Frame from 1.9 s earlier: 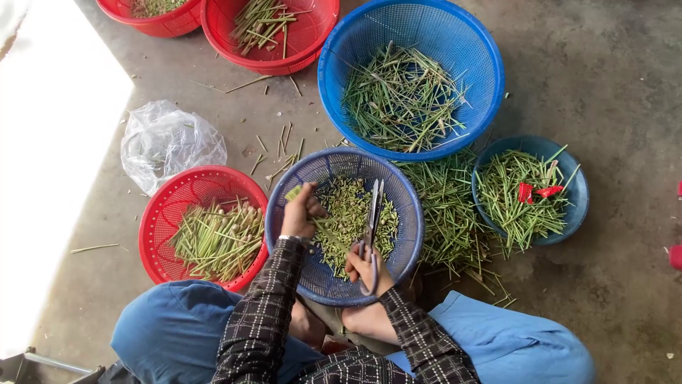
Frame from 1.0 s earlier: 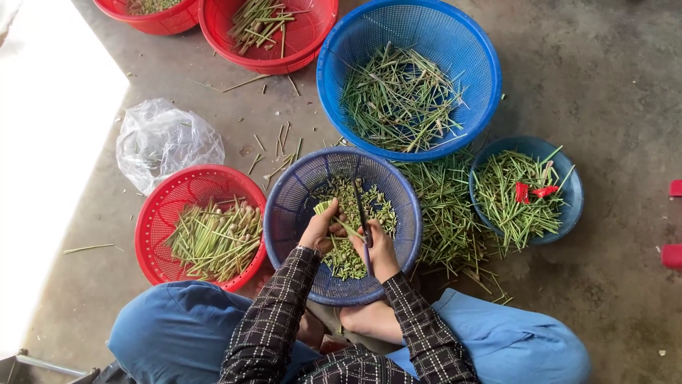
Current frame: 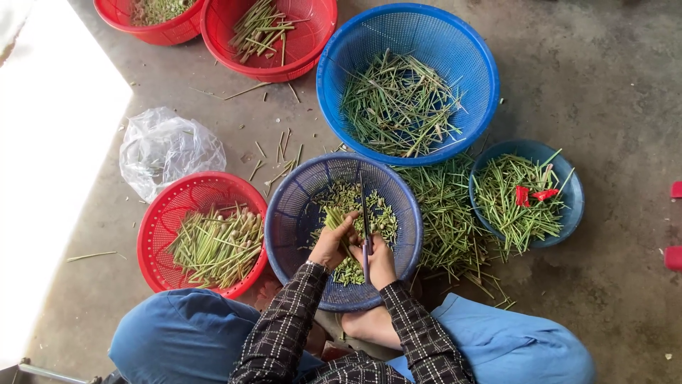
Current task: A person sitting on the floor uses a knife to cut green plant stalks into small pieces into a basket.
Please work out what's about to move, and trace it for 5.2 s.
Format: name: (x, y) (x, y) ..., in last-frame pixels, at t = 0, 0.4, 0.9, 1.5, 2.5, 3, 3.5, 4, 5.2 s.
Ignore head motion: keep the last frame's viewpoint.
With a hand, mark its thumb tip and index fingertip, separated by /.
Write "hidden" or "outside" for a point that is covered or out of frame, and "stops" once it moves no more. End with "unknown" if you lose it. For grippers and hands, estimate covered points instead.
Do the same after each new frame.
scissors with lavender handles: (367, 235) (380, 231) (377, 236) (356, 256) (348, 256) (345, 258) (349, 254) (344, 256) (388, 224)
bunch of green stalks: (338, 225) (342, 224) (334, 223) (331, 234) (328, 230) (332, 234) (316, 222) (329, 232) (356, 240)
left hand: (350, 216)/(356, 213) (360, 222)/(362, 219) (340, 227)/(337, 222) (331, 232)/(332, 233) (326, 226)/(327, 230) (325, 226)/(325, 229) (315, 220)/(315, 221) (326, 228)/(326, 229) (349, 228)/(349, 230)
right hand: (350, 249)/(361, 247) (359, 233)/(363, 238) (365, 248)/(382, 254) (344, 250)/(353, 270) (340, 260)/(343, 270) (337, 264)/(337, 276) (338, 260)/(343, 275) (333, 265)/(334, 272) (367, 224)/(370, 234)

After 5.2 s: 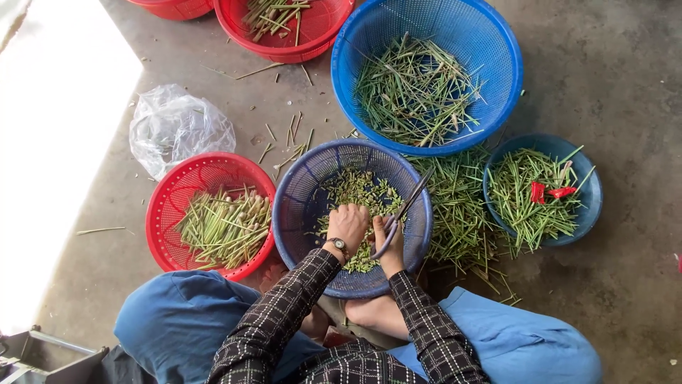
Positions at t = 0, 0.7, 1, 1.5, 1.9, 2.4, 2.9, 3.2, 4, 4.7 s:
scissors with lavender handles: (397, 215) (416, 214) (389, 216) (366, 232) (359, 242) (353, 250) (351, 249) (350, 240) (352, 245) (357, 240)
bunch of green stalks: (364, 230) (381, 241) (358, 223) (319, 192) (330, 214) (329, 222) (329, 225) (324, 198) (337, 210) (335, 213)
left hand: (357, 218)/(357, 219) (376, 242)/(378, 226) (358, 246)/(358, 241) (322, 197)/(322, 202) (337, 222)/(331, 229) (334, 233)/(329, 237) (335, 238)/(326, 243) (322, 205)/(318, 203) (337, 219)/(334, 217) (331, 219)/(329, 220)
right hand: (376, 214)/(379, 224) (394, 218)/(399, 221) (371, 218)/(377, 225) (357, 235)/(369, 247) (348, 244)/(360, 243) (343, 259)/(352, 264) (341, 255)/(353, 262) (346, 240)/(348, 260) (347, 256)/(346, 264) (349, 247)/(352, 259)

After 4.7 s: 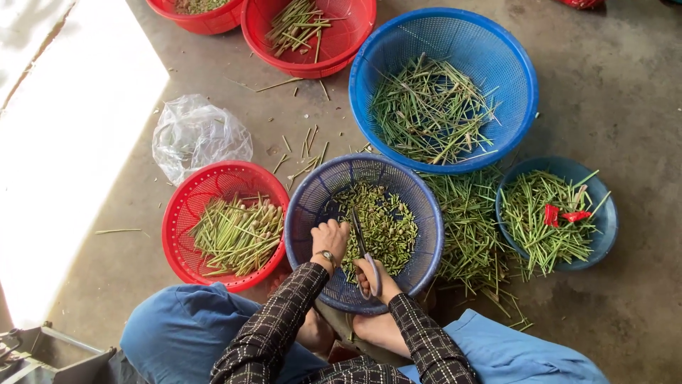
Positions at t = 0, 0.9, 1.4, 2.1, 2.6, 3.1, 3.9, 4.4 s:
bunch of green stalks: (344, 225) (346, 224) (344, 223) (337, 219) (337, 231) (332, 236) (332, 227) (330, 229)
left hand: (340, 231)/(338, 231) (345, 231)/(343, 231) (342, 229)/(340, 228) (340, 222)/(338, 223) (339, 242)/(341, 249) (339, 246)/(332, 251) (335, 237)/(335, 239) (334, 236)/(329, 243)
right hand: (357, 260)/(359, 272) (350, 267)/(347, 278) (353, 272)/(354, 282) (351, 257)/(365, 267) (346, 263)/(362, 269) stops

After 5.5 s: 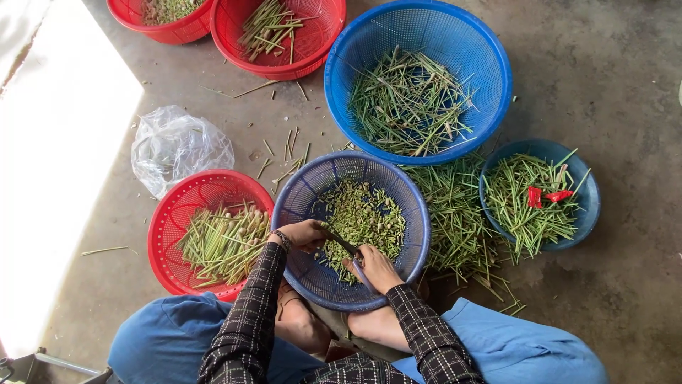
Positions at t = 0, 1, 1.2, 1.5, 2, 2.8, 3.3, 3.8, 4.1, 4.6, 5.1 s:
scissors with lavender handles: (353, 252) (353, 256) (356, 255) (353, 255) (351, 256) (353, 255) (353, 255) (352, 249) (357, 248) (359, 239) (361, 237)
left hand: (329, 234)/(321, 237) (330, 232)/(323, 245) (326, 229)/(326, 236) (329, 239)/(330, 247) (329, 237)/(322, 248) (326, 236)/(327, 244) (329, 239)/(337, 245) (326, 230)/(326, 232) (324, 235)/(323, 225) (267, 247)/(251, 234) (233, 230)/(229, 225)
right hand: (344, 260)/(359, 258) (350, 268)/(361, 271) (348, 261)/(361, 265) (342, 263)/(359, 261) (343, 267)/(362, 268) (347, 263)/(359, 264) (344, 261)/(359, 266) (343, 257)/(361, 260) (344, 251)/(366, 265) (349, 244)/(370, 259) (348, 245)/(369, 260)

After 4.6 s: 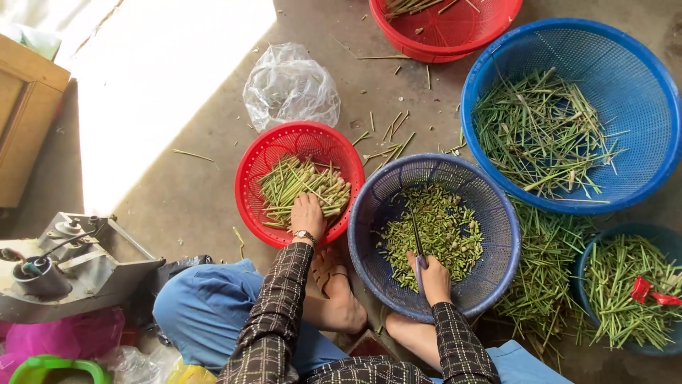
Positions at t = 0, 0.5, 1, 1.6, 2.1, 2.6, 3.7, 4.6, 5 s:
scissors with lavender handles: (419, 251) (421, 250) (419, 252) (418, 236) (461, 258) (465, 277) (428, 277) (408, 265) (409, 264)
bunch of green stalks: hidden (293, 182) (281, 171) (302, 178) (407, 213) (412, 229) (417, 242) (401, 217) (404, 226)
left hand: (321, 218)/(312, 200) (300, 191)/(298, 184) (299, 175)/(294, 177) (308, 157)/(305, 163) (423, 229)/(414, 216) (411, 240)/(402, 234) (420, 267)/(403, 262) (395, 213)/(394, 215) (405, 221)/(399, 224)
right hand: (407, 252)/(421, 274) (406, 252)/(420, 275) (407, 254)/(420, 274) (408, 230)/(392, 238) (444, 258)/(450, 267) (451, 279)/(461, 285) (417, 278)/(421, 280) (408, 262)/(394, 278) (400, 269)/(394, 279)

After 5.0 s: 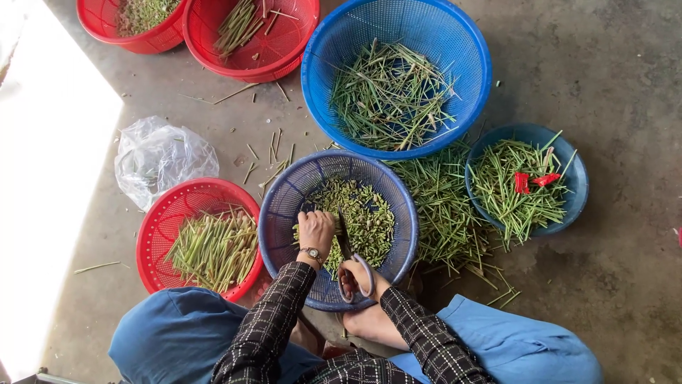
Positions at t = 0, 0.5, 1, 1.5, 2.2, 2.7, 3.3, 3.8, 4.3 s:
scissors with lavender handles: (347, 254) (352, 253) (350, 254) (353, 248) (346, 250) (347, 250) (346, 252) (368, 230) (367, 228)
bunch of green stalks: (328, 223) (339, 229) (330, 224) (331, 223) (331, 226) (328, 216) (323, 219) (351, 248) (341, 232)
left hand: (326, 218)/(324, 224) (336, 229)/(335, 228) (321, 222)/(322, 224) (326, 224)/(326, 227) (328, 224)/(328, 227) (324, 213)/(323, 214) (318, 222)/(319, 221) (367, 261)/(360, 240) (337, 246)/(333, 246)
right hand: (341, 263)/(340, 274) (339, 262)/(337, 275) (346, 267)/(348, 275) (347, 256)/(351, 268) (336, 250)/(337, 266) (339, 263)/(339, 271) (340, 264)/(342, 273) (352, 234)/(363, 240) (352, 235)/(366, 247)

